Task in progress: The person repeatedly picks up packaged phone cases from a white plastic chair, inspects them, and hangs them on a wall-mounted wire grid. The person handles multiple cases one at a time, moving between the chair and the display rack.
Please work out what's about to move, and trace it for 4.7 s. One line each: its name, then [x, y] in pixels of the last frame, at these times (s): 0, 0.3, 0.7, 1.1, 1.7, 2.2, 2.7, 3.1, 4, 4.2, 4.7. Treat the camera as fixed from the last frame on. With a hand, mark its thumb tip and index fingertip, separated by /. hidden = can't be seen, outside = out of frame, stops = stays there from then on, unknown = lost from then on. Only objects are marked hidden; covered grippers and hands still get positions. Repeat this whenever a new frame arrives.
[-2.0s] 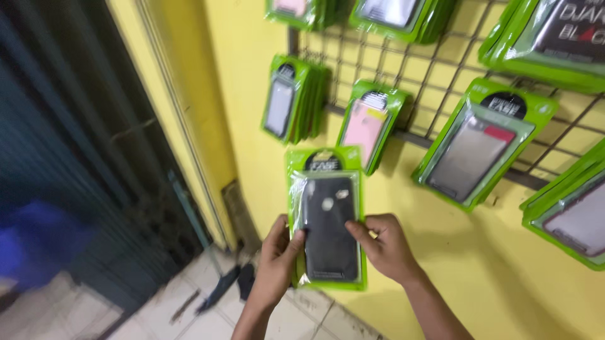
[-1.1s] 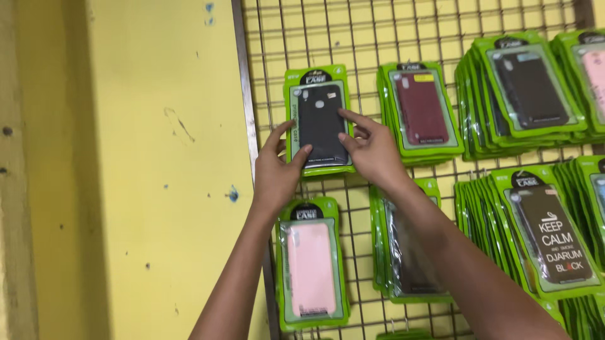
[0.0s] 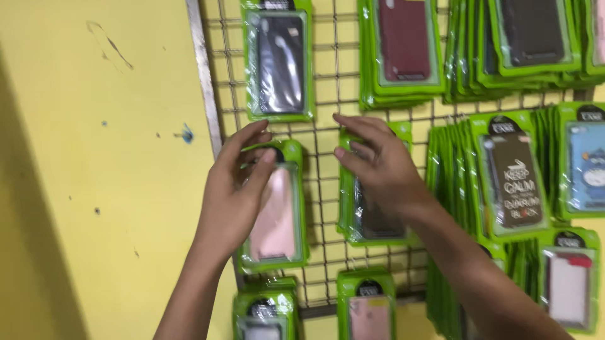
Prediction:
left hand: [272, 155]/[265, 125] outside/[331, 300] outside outside outside outside outside outside outside outside outside
right hand: [339, 154]/[337, 118] [431, 320]/[409, 278] outside outside outside outside outside outside outside outside outside

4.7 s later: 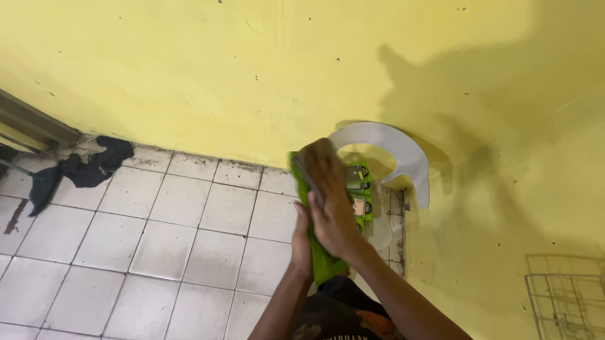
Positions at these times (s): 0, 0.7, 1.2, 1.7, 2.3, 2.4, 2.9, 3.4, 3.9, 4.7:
maroon phone case in green package: [314, 219] [316, 187] [323, 223] [320, 215] [316, 219] [316, 218] [270, 210] [159, 182] [52, 127] hidden
gray phone case in green package with yellow sticker: [355, 175] [355, 175] [355, 175] [329, 183] [334, 176] [370, 159] stops
gray-brown wiping cloth: [316, 170] [346, 225] [350, 199] [345, 189] stops
left hand: [294, 207]/[321, 193] [294, 179]/[289, 166] [325, 212]/[317, 209] [323, 207]/[315, 202] [318, 211]/[311, 208] [316, 212]/[307, 209] [253, 219]/[251, 210] [123, 207]/[133, 209] [15, 142]/[24, 143] unknown
right hand: [310, 194]/[303, 162] [340, 221]/[338, 210] [347, 207]/[344, 204] [341, 185]/[339, 172] [346, 183]/[347, 172] [344, 187]/[344, 181] [283, 203]/[284, 212] [173, 178]/[168, 180] [67, 122]/[67, 119] unknown

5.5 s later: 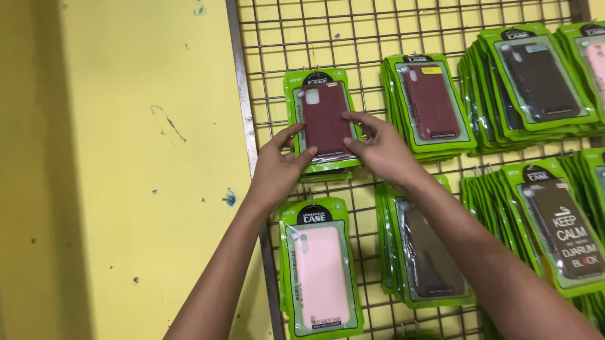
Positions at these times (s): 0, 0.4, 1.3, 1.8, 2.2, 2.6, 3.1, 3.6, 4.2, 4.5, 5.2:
left hand: [315, 150]/[301, 122] [313, 172]/[303, 142] outside outside outside outside outside outside outside outside outside
right hand: [343, 140]/[341, 114] [344, 161]/[340, 126] outside unknown

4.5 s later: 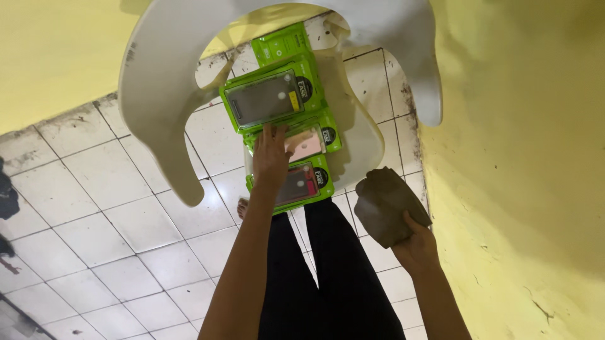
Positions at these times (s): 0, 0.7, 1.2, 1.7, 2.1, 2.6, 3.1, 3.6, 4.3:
pink ribbed phone case in green package: [297, 144] outside hidden hidden hidden outside [216, 234] [209, 253] outside
gray-brown wiping cloth: [390, 207] hidden outside hidden hidden [191, 325] [262, 131] [246, 149] hidden
left hand: [293, 152]/[284, 124] outside unknown

